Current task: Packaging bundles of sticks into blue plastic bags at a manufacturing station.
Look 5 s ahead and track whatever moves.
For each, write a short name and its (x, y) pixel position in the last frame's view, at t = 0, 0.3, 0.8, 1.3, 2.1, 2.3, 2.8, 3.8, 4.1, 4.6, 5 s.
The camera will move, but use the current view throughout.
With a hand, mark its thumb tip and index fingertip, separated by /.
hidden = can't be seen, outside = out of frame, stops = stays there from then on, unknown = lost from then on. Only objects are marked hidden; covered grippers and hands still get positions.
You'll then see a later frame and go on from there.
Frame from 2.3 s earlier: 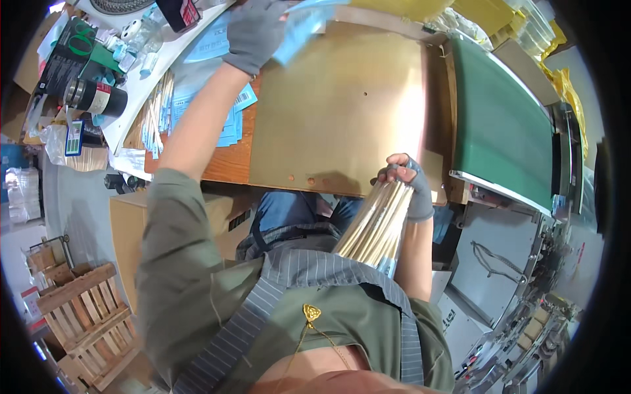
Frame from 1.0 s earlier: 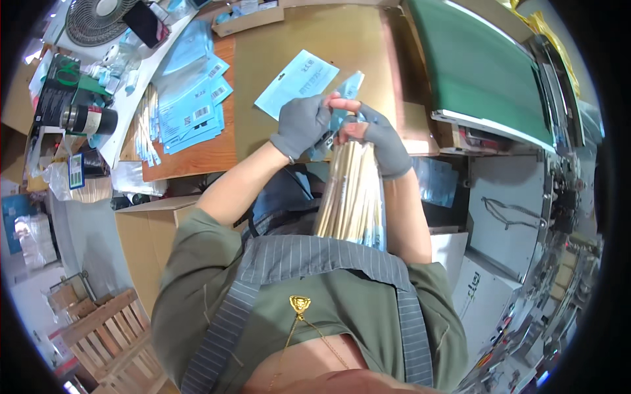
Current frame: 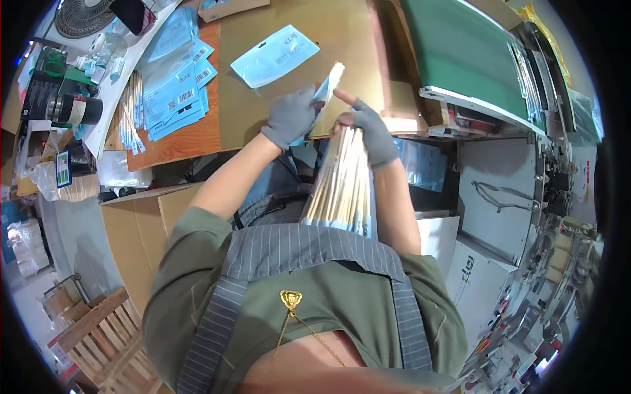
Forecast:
bundle of wrapped chopsticks: (342, 179) (343, 182) (338, 187) (200, 131) (128, 261) hidden hidden hidden hidden hidden hidden
blue and clear plastic bag: (296, 83) (312, 83) (304, 91) (194, 136) (129, 267) hidden hidden hidden hidden hidden hidden
left hand: (322, 107)/(324, 93) (333, 115)/(332, 105) (326, 160)/(333, 139) (135, 131)/(149, 111) (102, 309)/(112, 335) (100, 244)/(93, 256) (317, 173)/(322, 156) (381, 157)/(371, 152) (394, 160)/(384, 148) (380, 153)/(380, 142) (397, 142)/(392, 146)
right hand: (345, 118)/(332, 98) (346, 124)/(333, 113) (354, 147)/(339, 143) (232, 78)/(223, 66) (146, 235)/(134, 228) (211, 180)/(207, 164) (398, 171)/(390, 171) (395, 189)/(385, 187) (397, 195)/(390, 197) (401, 194)/(392, 187) (409, 188)/(404, 187)

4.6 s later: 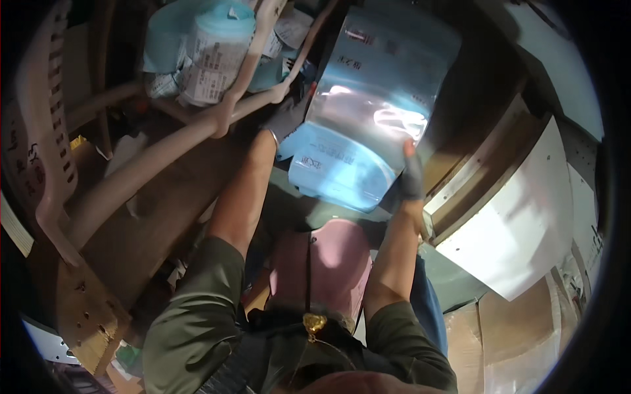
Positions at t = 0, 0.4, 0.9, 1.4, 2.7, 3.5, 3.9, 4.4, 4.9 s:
stack of blue plastic bags: (370, 113) (361, 143) hidden hidden outside (188, 308) (204, 338) stops
left hand: (321, 114)/(309, 93) (298, 101)/(312, 98) unknown
right hand: (411, 144)/(392, 137) (396, 174)/(395, 154) unknown

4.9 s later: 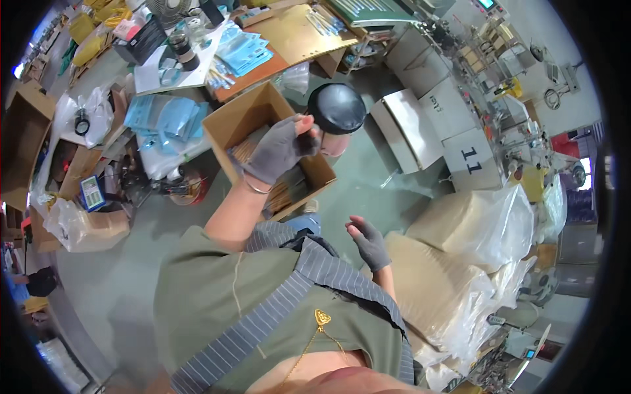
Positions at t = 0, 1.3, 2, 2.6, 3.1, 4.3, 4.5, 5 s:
bundle of wrapped chopsticks: (323, 22) (323, 22) (323, 22) (323, 22) (319, 28) (311, 24) (329, 46) (339, 52)
blue and clear plastic bag: hidden (238, 38) (232, 47) (278, 37) (273, 28) (273, 29) (273, 29) (274, 36)
left hand: (298, 116)/(302, 126) (264, 72)/(258, 74) (235, 69)/(231, 73) (292, 50)/(290, 55) (297, 39)/(288, 33) (318, 32)/(311, 25) (325, 37)/(328, 40) (289, 52)/(285, 55)
right hand: (353, 228)/(354, 220) (340, 49)/(335, 49) (315, 44)/(311, 44) (293, 47)/(292, 48) (310, 18)/(325, 9) (314, 24)/(306, 14) (322, 30)/(310, 30) (330, 33)/(322, 34)

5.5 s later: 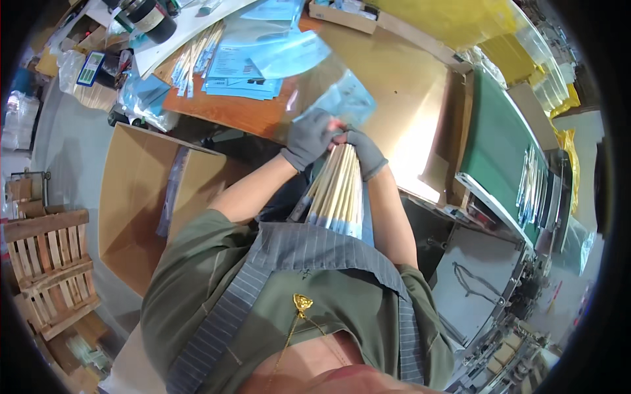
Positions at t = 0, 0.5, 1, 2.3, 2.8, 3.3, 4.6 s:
bundle of wrapped chopsticks: (337, 189) (358, 194) (328, 172) (337, 133) (129, 190) hidden hidden
blue and clear plastic bag: (314, 81) (318, 103) (312, 134) (326, 139) (120, 208) hidden hidden
left hand: (337, 127)/(332, 125) (343, 171)/(348, 156) (327, 196)/(335, 186) (303, 90)/(339, 104) (106, 194)/(126, 180) (140, 218)/(141, 216) (380, 91)/(370, 74)
right hand: (342, 139)/(331, 127) (380, 150)/(354, 149) (351, 200)/(353, 193) (382, 78)/(370, 81) (277, 104)/(267, 72) (320, 141)/(314, 129) (381, 169)/(405, 161)

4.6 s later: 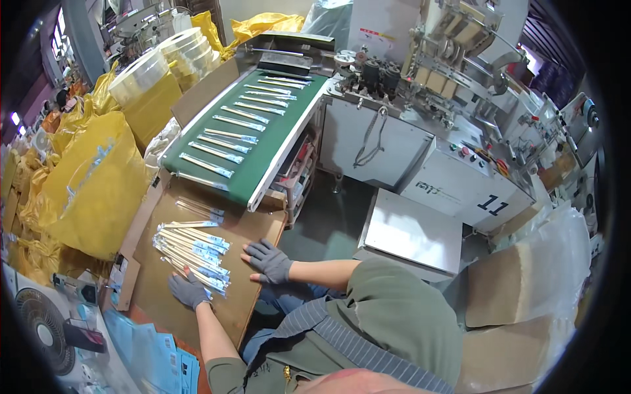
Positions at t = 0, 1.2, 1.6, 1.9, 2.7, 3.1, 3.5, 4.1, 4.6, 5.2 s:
bundle of wrapped chopsticks: (192, 254) (192, 254) (192, 254) (192, 254) (192, 254) (192, 254) (188, 266) (192, 264) (192, 264) (193, 258)
left hand: (186, 269)/(173, 273) (172, 279)/(170, 282) (168, 277)/(175, 278) (148, 286)/(163, 293) (166, 290)/(175, 290) (192, 287)/(175, 291) (189, 277)/(169, 279) (191, 280)/(167, 283) (194, 282)/(168, 285) (168, 264)/(176, 270)
right hand: (253, 277)/(245, 253) (252, 288)/(239, 255) (261, 279)/(248, 251) (261, 278)/(246, 249) (261, 277)/(247, 247) (197, 228)/(197, 197) (181, 242)/(185, 221) (260, 121)/(274, 102) (249, 134)/(243, 125) (183, 239)/(192, 217)

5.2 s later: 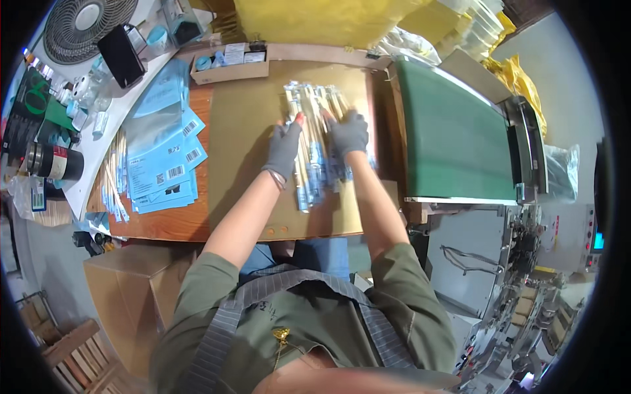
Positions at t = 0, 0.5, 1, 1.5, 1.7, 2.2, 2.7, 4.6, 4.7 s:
bundle of wrapped chopsticks: (320, 140) (294, 115) (276, 266) (279, 267) (276, 272) (271, 271) (287, 255) (181, 326) (174, 319)
blue and clear plastic bag: (158, 128) (158, 128) (158, 128) (160, 132) (154, 132) (206, 170) (231, 168) (181, 326) (174, 319)
left hand: (301, 115)/(292, 121) (299, 161)/(267, 98) (276, 243)/(296, 228) (153, 180)/(152, 175) (155, 170)/(150, 174) (262, 187)/(266, 186) (273, 219)/(270, 206) (185, 309)/(181, 307) (162, 298)/(165, 296)
right hand: (333, 116)/(360, 115) (293, 153)/(289, 115) (269, 208)/(258, 191) (279, 211)/(277, 214) (274, 212)/(274, 215) (260, 217)/(244, 200) (278, 203)/(270, 198) (243, 259)/(235, 231) (267, 235)/(259, 214)

